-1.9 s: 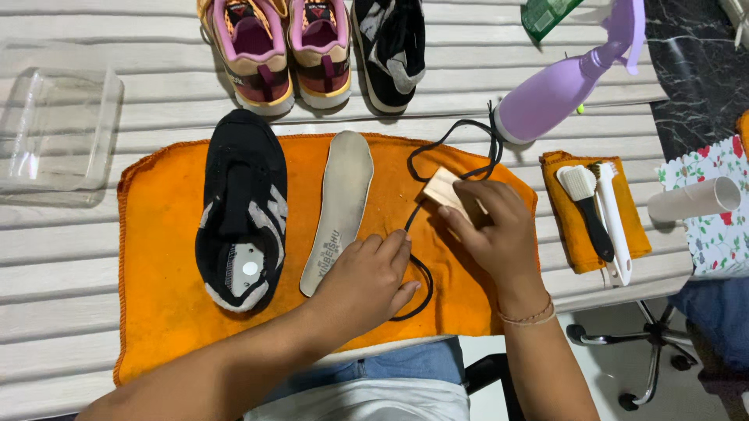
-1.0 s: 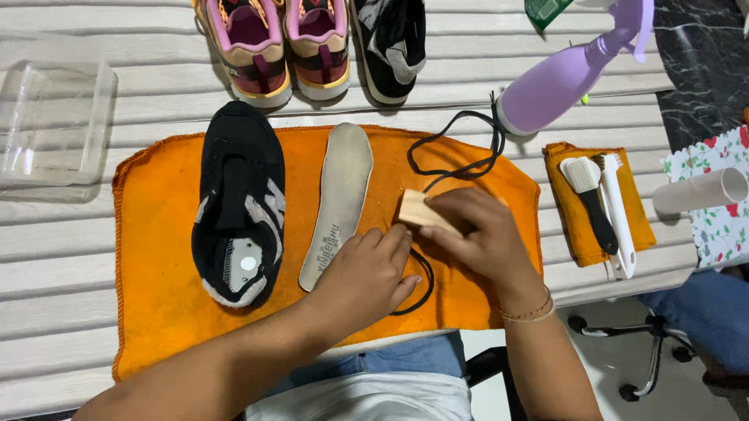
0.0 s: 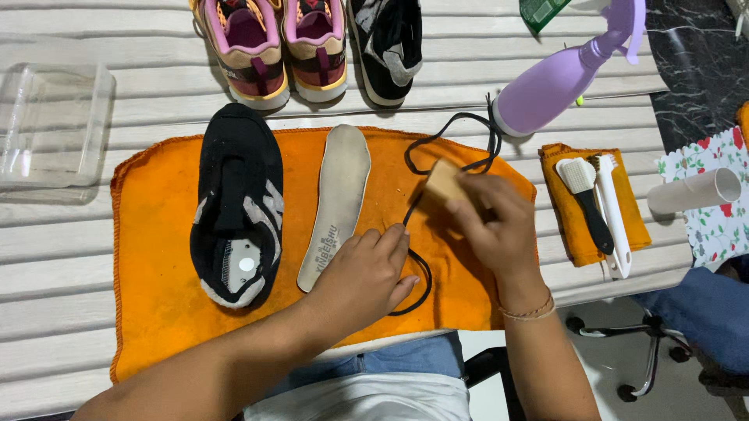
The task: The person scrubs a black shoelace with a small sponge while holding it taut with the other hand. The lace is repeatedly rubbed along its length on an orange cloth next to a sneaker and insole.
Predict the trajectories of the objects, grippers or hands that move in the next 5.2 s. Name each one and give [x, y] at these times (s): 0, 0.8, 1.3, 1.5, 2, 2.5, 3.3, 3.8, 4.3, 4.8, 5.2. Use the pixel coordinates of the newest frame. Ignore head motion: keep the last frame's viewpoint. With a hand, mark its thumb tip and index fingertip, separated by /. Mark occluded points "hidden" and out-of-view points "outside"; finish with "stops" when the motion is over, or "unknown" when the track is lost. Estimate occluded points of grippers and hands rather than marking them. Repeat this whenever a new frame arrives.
small wooden scrub brush: [449, 187] [435, 204] [425, 209] [452, 181] [435, 205] [440, 191] [444, 191] [424, 213] [453, 184] [432, 213] [442, 188]
black shoelace: [465, 168] [449, 175] [446, 175] [469, 166] [449, 174] [454, 171] [460, 171] [444, 176] [469, 167] [445, 176] [460, 170]
right hand: [446, 202]/[456, 180] [435, 218]/[442, 191] [418, 224]/[425, 196] [446, 193]/[459, 169] [428, 218]/[438, 193] [437, 207]/[446, 181] [439, 210]/[451, 181] [421, 230]/[428, 203] [445, 201]/[463, 175] [429, 227]/[437, 202] [439, 205]/[451, 178]

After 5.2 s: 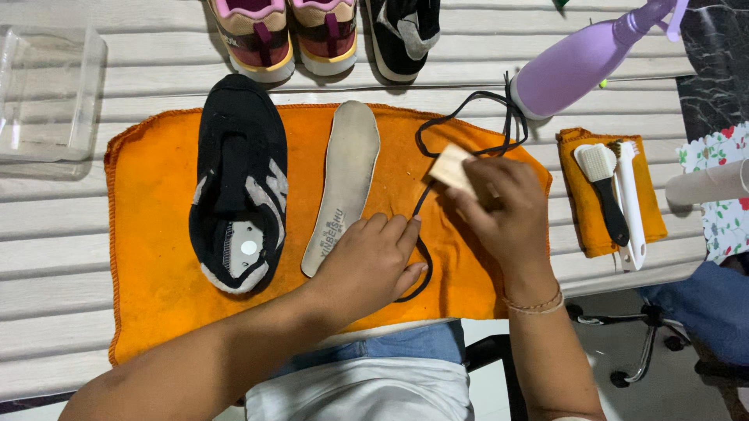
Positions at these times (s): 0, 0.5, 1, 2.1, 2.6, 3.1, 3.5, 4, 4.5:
small wooden scrub brush: [456, 172] [442, 198] [437, 198] [436, 203] [443, 183] [458, 178] [450, 182] [431, 203] [454, 175]
black shoelace: [476, 153] [460, 159] [458, 159] [457, 160] [461, 159] [474, 156] [467, 158] [453, 162] [471, 156]
right hand: [452, 190]/[467, 161] [439, 215]/[446, 191] [435, 216]/[441, 188] [431, 220]/[438, 194] [437, 200]/[451, 176] [450, 196]/[465, 169] [448, 204]/[459, 176] [429, 222]/[432, 195] [455, 193]/[463, 166]

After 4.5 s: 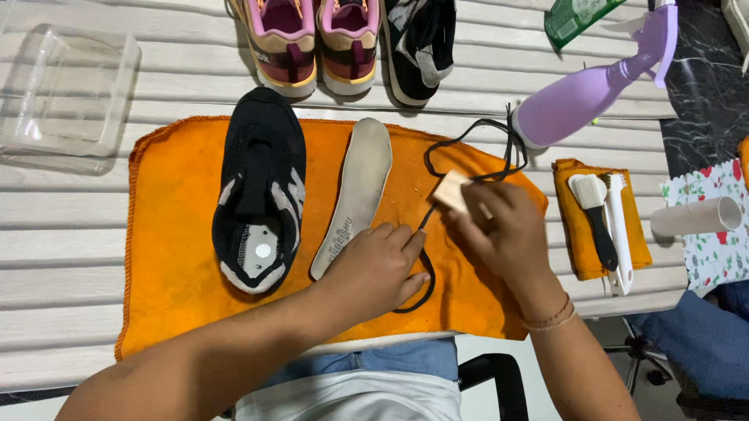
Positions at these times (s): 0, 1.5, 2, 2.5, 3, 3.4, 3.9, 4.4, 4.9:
small wooden scrub brush: [458, 195] [456, 195] [462, 190] [447, 219] [451, 199] [463, 189] [443, 226] [459, 194] [447, 220]
left hand: [426, 274]/[424, 236] [423, 270]/[429, 240] [435, 292]/[426, 246] [427, 281]/[427, 244] stops
right hand: [458, 212]/[466, 187] [452, 210]/[462, 184] [456, 209]/[468, 181] [447, 236]/[450, 209] [448, 215]/[457, 187] [458, 209]/[470, 178] [436, 245]/[440, 218] [455, 214]/[464, 186] [443, 240]/[450, 213]

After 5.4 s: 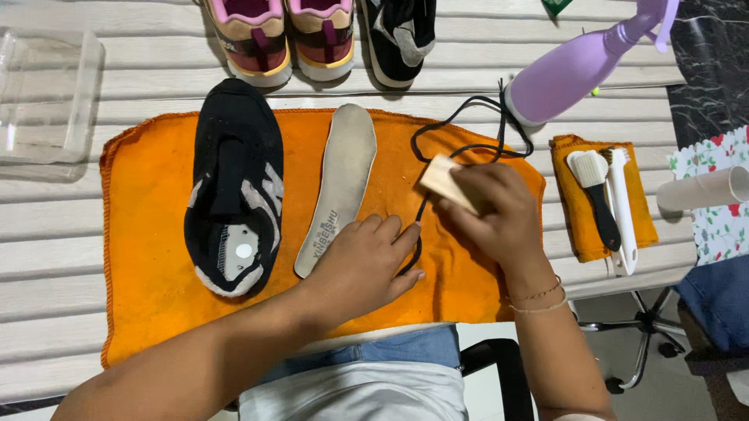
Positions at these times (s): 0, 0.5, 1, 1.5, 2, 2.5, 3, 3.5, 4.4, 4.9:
small wooden scrub brush: [447, 181] [452, 194] [441, 196] [458, 187] [437, 207] [457, 182] [436, 209] [464, 180] [433, 206] [461, 176]
right hand: [442, 201]/[455, 170] [446, 214]/[457, 185] [438, 213]/[448, 185] [453, 203]/[461, 174] [435, 225]/[440, 198] [455, 198]/[464, 169] [434, 226]/[439, 199] [457, 196]/[474, 168] [433, 222]/[438, 195] [455, 195]/[471, 168]

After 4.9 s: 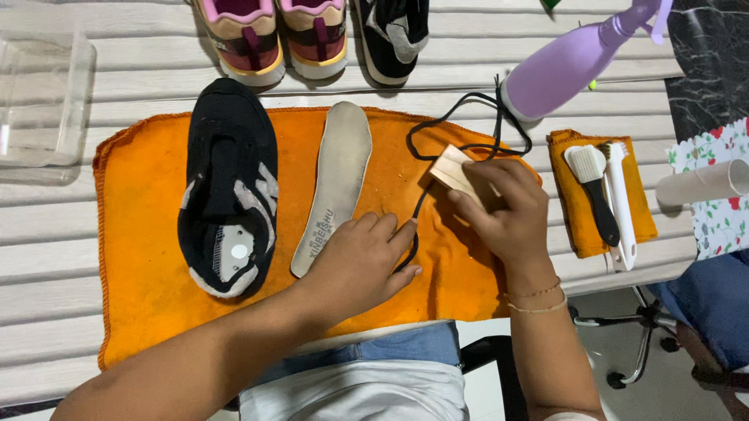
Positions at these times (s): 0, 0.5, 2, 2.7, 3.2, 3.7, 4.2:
small wooden scrub brush: [458, 173] [434, 207] [433, 201] [431, 208] [444, 181] [450, 186] [432, 202]
black shoelace: [467, 147] [451, 154] [448, 155] [449, 156] [457, 150] [456, 150] [449, 155]
right hand: [452, 192]/[467, 164] [432, 223]/[438, 197] [431, 215]/[437, 191] [428, 224]/[431, 200] [443, 195]/[452, 170] [447, 201]/[458, 177] [429, 219]/[437, 191]

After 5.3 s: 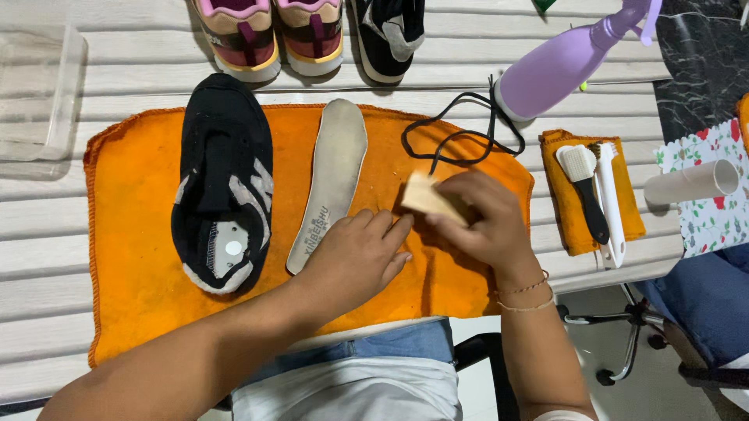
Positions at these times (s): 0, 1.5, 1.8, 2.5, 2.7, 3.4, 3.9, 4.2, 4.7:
small wooden scrub brush: [429, 199] [432, 199] [451, 173] [451, 177] [432, 188] [426, 203] [448, 174] [434, 186] [447, 180]
right hand: [426, 216]/[436, 188] [428, 214]/[439, 187] [444, 196]/[456, 167] [447, 193]/[457, 165] [434, 206]/[441, 180] [424, 217]/[429, 195] [447, 190]/[458, 165] [435, 201]/[441, 178] [440, 198]/[450, 173]

